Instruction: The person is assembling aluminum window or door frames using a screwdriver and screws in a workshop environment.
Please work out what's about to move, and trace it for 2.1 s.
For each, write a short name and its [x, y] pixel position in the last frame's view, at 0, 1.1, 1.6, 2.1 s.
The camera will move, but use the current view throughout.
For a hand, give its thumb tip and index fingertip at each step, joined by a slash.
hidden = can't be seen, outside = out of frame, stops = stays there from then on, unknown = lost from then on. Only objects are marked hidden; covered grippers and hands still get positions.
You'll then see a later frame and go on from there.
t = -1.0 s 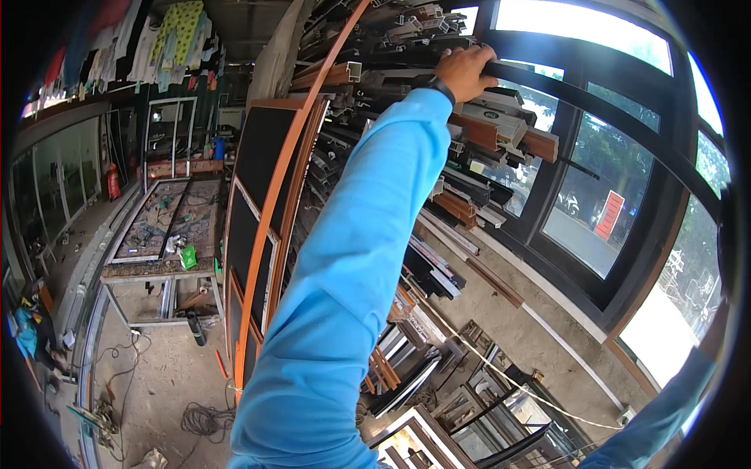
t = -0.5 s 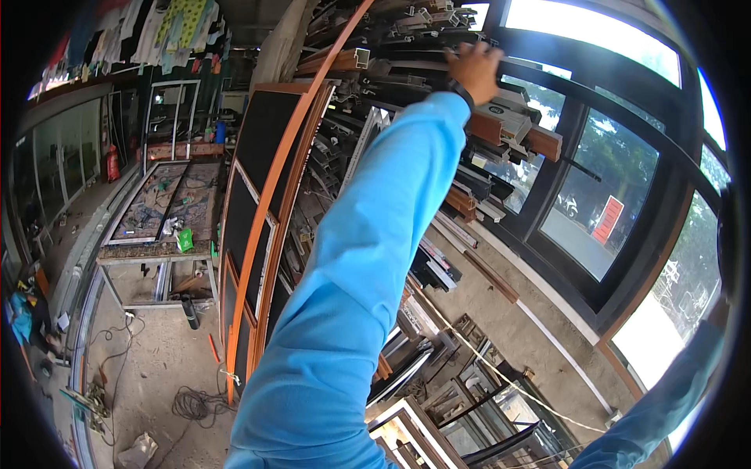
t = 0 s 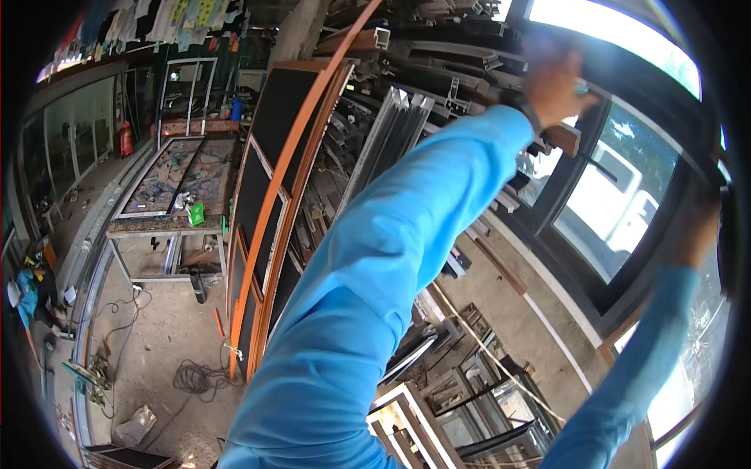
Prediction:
left hand: [594, 97]/[578, 45] [225, 418]/[214, 403] [183, 460]/[174, 457] [176, 424]/[176, 426]

